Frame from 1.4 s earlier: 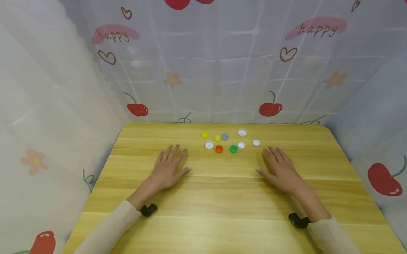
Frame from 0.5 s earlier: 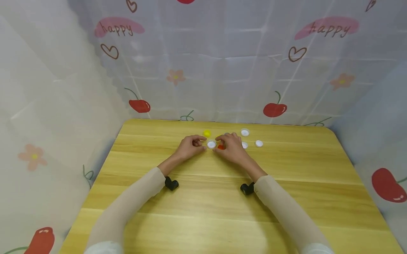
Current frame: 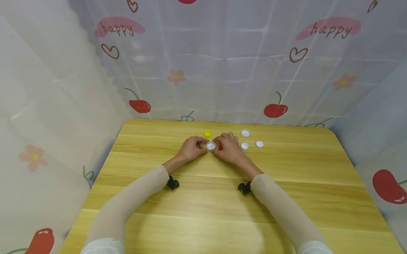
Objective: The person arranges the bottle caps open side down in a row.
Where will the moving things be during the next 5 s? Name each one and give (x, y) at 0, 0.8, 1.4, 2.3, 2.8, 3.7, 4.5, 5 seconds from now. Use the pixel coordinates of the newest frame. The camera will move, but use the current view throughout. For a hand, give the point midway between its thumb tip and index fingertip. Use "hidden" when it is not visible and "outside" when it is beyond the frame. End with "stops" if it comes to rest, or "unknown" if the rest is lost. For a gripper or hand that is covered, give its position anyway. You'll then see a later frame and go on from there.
white bottle cap: (211, 146) (217, 155) (223, 172) (227, 173) (225, 174) (222, 170) (224, 167) (203, 176)
left hand: (211, 147) (216, 156) (223, 174) (222, 173) (222, 174) (218, 171) (223, 169) (203, 179)
right hand: (213, 147) (220, 156) (227, 174) (230, 174) (229, 175) (227, 172) (226, 169) (206, 179)

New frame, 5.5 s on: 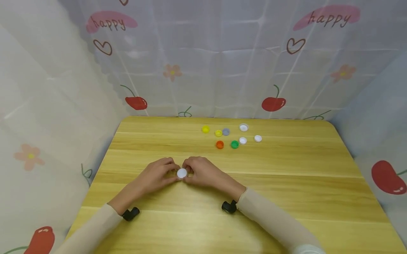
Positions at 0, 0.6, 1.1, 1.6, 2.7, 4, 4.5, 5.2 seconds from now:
orange bottle cap: (219, 145) (219, 145) (219, 145) (219, 145) (220, 147) (219, 158) stops
left hand: (182, 176) (182, 175) (186, 167) (214, 147) (220, 150) (217, 159) (218, 161) (221, 160)
right hand: (185, 175) (185, 175) (202, 163) (226, 146) (223, 150) (225, 160) stops

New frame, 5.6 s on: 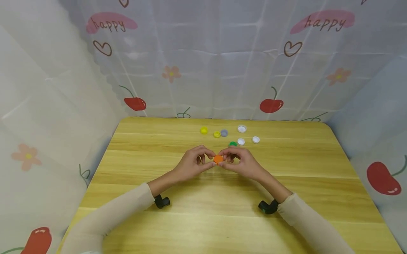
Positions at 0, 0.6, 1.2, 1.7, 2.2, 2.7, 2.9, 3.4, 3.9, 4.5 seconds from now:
orange bottle cap: (218, 159) (200, 170) (193, 172) stops
plain yellow bottle cap: (204, 131) (204, 131) (204, 131) (204, 131) (204, 131) (204, 131) (204, 130) (203, 131) (205, 138) (215, 160)
left hand: (218, 161) (200, 172) (193, 173) (193, 174) (199, 160) (203, 130) (204, 130) (205, 132) (207, 139) (215, 161)
right hand: (221, 161) (203, 172) (195, 173) (194, 173) (206, 152) (208, 133) (209, 131) (206, 132) (208, 138) (219, 161)

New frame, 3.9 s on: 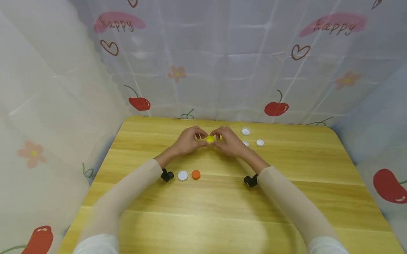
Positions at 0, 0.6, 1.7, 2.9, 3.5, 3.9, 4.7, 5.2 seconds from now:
plain yellow bottle cap: (210, 140) (220, 162) (220, 163) (219, 164) (210, 173) stops
left hand: (211, 141) (220, 163) (216, 164) (218, 165) (209, 175) (209, 175) (216, 151) (222, 135)
right hand: (213, 140) (224, 163) (225, 161) (222, 166) (213, 175) (212, 176) (223, 146) (225, 135)

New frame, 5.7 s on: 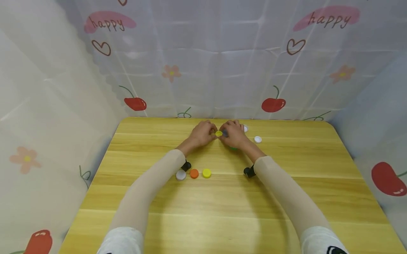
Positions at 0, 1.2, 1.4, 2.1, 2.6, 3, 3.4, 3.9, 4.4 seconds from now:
yellow bottle cap with printed top: (219, 133) (219, 166) (221, 166) (220, 167) (216, 159) (219, 162) (222, 159) (221, 162) (220, 174)
left hand: (219, 135) (218, 168) (219, 168) (217, 166) (213, 161) (218, 162) (220, 161) (221, 165) (220, 176)
right hand: (221, 134) (223, 167) (224, 168) (223, 167) (223, 160) (223, 161) (225, 161) (224, 165) (222, 176)

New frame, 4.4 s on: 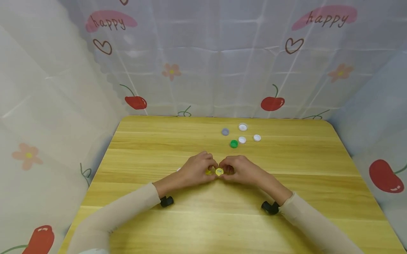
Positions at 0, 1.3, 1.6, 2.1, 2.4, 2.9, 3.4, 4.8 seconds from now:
green bottle cap: (234, 144) (234, 144) (234, 144) (234, 143) (235, 144) (231, 153) (228, 163) (227, 167)
left hand: (219, 173) (225, 157) (232, 144) (234, 145) (235, 145) (231, 154) (227, 164) (225, 167)
right hand: (221, 174) (235, 154) (238, 145) (236, 145) (236, 146) (233, 156) (231, 166) (231, 166)

